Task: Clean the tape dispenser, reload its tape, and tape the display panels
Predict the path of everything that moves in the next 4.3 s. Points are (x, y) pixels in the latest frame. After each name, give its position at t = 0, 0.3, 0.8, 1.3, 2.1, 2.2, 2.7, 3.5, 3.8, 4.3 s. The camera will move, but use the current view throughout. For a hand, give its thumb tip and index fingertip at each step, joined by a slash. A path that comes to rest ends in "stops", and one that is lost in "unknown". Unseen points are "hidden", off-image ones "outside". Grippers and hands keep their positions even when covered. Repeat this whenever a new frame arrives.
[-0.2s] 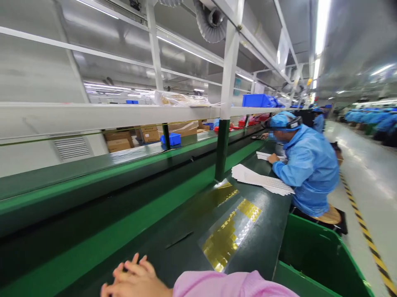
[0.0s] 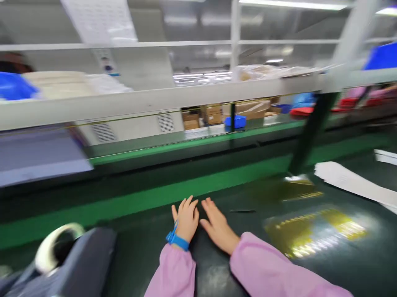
left hand: (189, 209)/(185, 200) (146, 201)/(142, 185) (177, 211)/(176, 203) (177, 211)/(171, 204) (174, 210)/(181, 201) (174, 212)/(180, 200) (182, 215)/(182, 205) (183, 220)/(183, 206) (181, 224)/(184, 205) (180, 226)/(184, 205)
right hand: (202, 224)/(200, 205) (192, 196)/(196, 173) (180, 206)/(182, 196) (181, 207)/(179, 202) (182, 207)/(176, 203) (182, 210)/(174, 205) (184, 222)/(181, 222) (182, 224)/(181, 226) stops

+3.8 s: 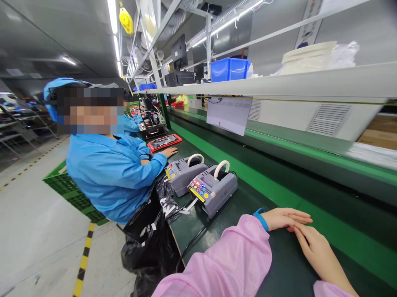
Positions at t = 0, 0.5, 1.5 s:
right hand: (294, 231)/(289, 229) (294, 231)/(287, 227) (292, 222)/(283, 222)

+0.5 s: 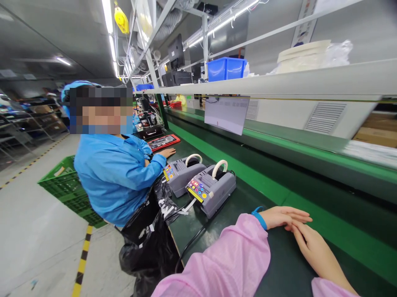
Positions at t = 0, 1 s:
right hand: (291, 229)/(285, 225) (290, 220)/(281, 220)

